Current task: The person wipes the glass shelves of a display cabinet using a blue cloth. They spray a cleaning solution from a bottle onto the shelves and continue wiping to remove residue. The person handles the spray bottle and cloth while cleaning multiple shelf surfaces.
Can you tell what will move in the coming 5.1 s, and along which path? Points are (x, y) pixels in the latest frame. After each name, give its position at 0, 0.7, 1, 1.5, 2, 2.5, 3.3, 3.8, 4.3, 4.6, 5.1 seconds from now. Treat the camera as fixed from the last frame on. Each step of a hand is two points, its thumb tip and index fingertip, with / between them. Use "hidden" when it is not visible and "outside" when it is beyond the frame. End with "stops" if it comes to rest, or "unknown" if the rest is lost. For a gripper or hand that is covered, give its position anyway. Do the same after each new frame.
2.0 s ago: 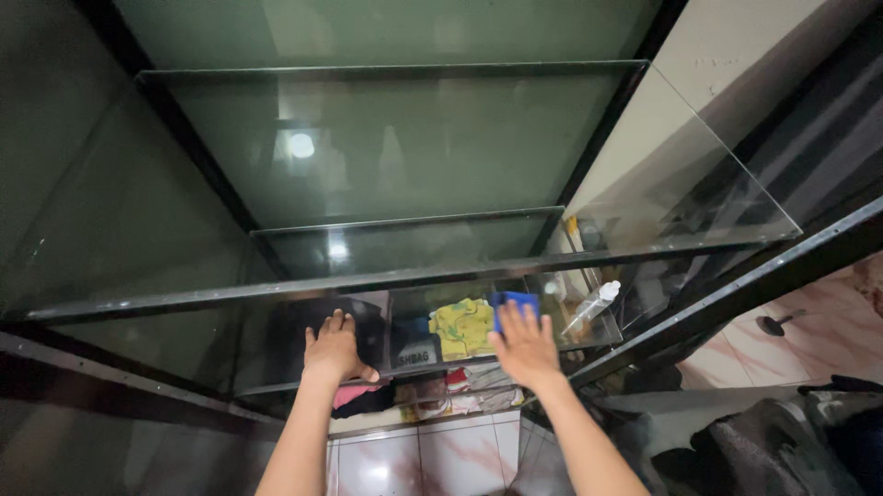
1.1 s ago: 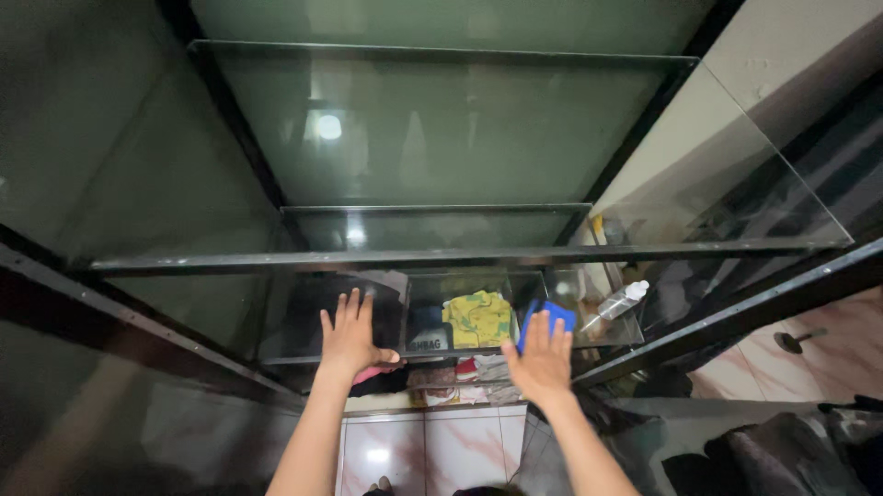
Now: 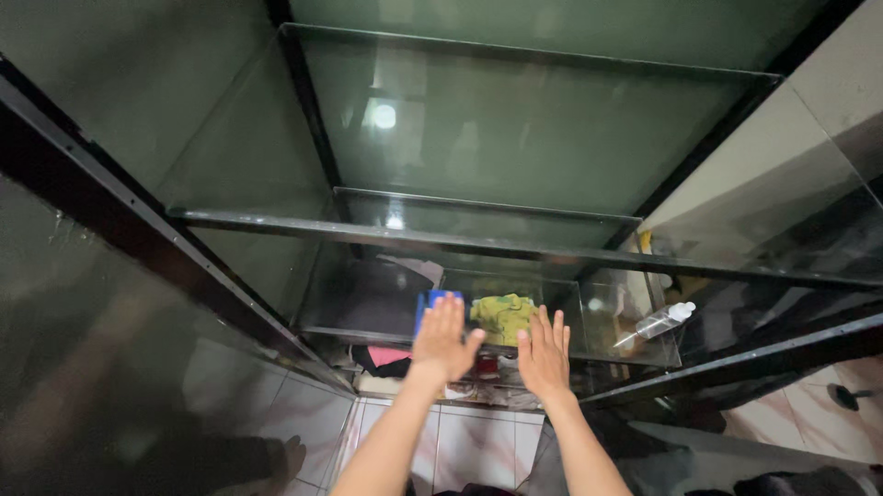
blue cloth: (439, 317) (365, 309) (453, 292) (346, 271) (444, 272) (337, 272) (337, 271) (439, 244) (372, 245) (439, 229) (405, 271)
left hand: (480, 332)/(454, 299) (417, 310)/(378, 290) (497, 305)/(467, 280) (385, 268)/(356, 251) (487, 282)/(461, 259) (370, 278)/(340, 261) (380, 266)/(345, 252) (482, 265)/(453, 237) (410, 252)/(381, 232) (476, 243)/(448, 216) (446, 275)/(421, 254)

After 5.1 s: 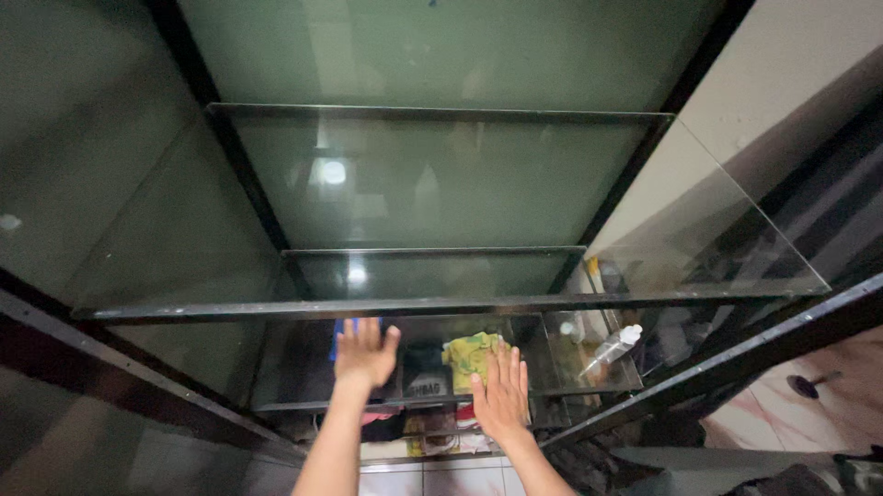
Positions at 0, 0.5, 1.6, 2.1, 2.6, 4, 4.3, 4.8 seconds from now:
blue cloth: (355, 333) (449, 322) (497, 332) (464, 286) (475, 332) (465, 349) (542, 347) (542, 359)
left hand: (397, 332)/(370, 312) (486, 326)/(467, 305) (399, 378)/(360, 339) (385, 365)/(364, 340) (379, 364)/(361, 341) (365, 369)/(364, 340) (367, 372)/(362, 342) (477, 392)/(469, 358)
right hand: (477, 376)/(492, 348) (491, 368)/(503, 344) (458, 355)/(487, 319) (442, 306)/(455, 279) (440, 355)/(463, 318) (444, 380)/(456, 343) (518, 367)/(533, 339) (588, 355)/(633, 351)

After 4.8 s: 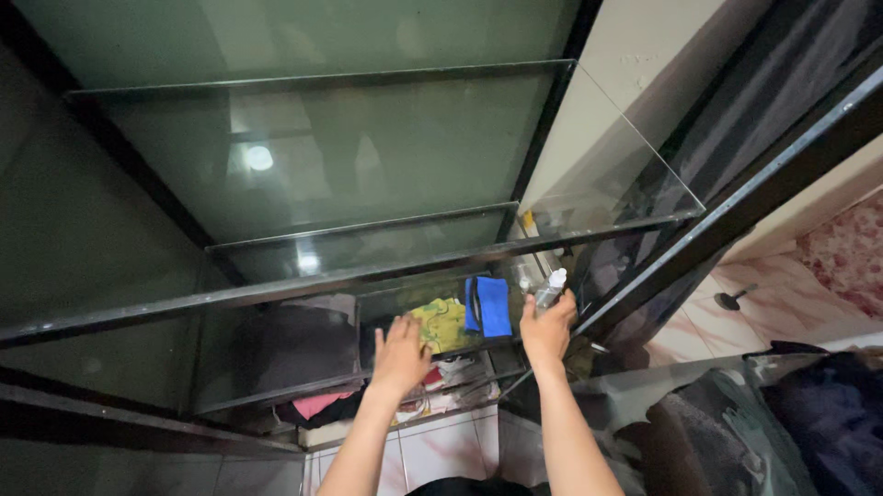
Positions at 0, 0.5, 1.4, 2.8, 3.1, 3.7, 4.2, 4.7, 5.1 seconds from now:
blue cloth: (488, 306) (488, 306) (488, 306) (485, 303) (481, 277) (529, 293) (538, 321) (542, 307) (551, 322)
clear spray bottle with white cap: (548, 295) (531, 284) (365, 314) (302, 336) stops
left hand: (428, 348)/(417, 318) (447, 348)/(435, 318) (377, 344)/(352, 318) (424, 360)/(390, 307) (427, 354)/(393, 301) stops
right hand: (528, 299)/(568, 289) (515, 287)/(539, 281) (362, 322)/(371, 292) (448, 309)/(475, 280) (452, 290)/(470, 260) (495, 290)/(524, 273) (486, 314)/(534, 307) (499, 305)/(543, 291) (498, 311)/(550, 308)

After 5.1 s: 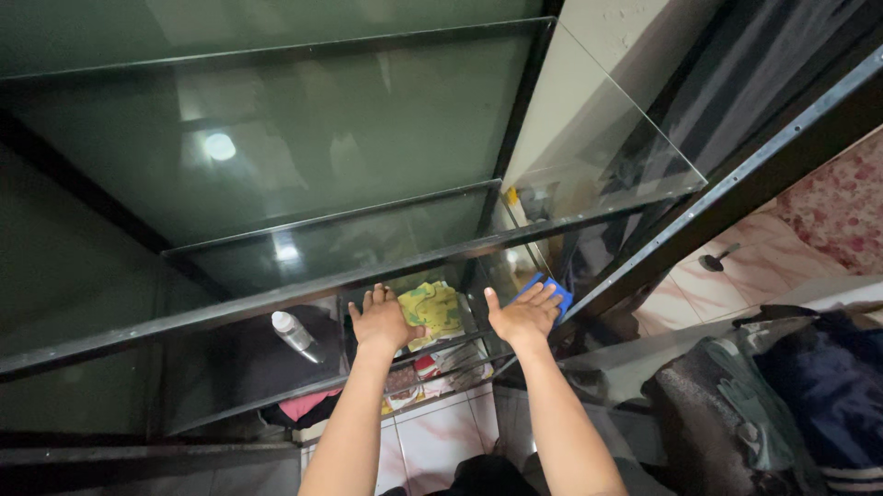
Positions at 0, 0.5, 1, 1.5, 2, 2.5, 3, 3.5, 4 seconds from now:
blue cloth: (544, 299) (526, 264) (503, 216) (437, 197) (481, 197) (386, 218) (452, 202) (404, 207) (420, 226)
left hand: (426, 335)/(387, 289) (425, 331)/(385, 286) (422, 326)/(385, 282) (416, 313)/(380, 281) (389, 289)/(363, 258) (387, 291)/(364, 259) (387, 293)/(363, 265) stops
right hand: (490, 292)/(541, 285) (479, 266)/(521, 250) (471, 229)/(496, 203) (406, 222)/(423, 191) (455, 208)/(474, 186) (380, 244)/(374, 222) (421, 213)/(439, 191) (390, 222)/(396, 201) (399, 254)/(408, 228)

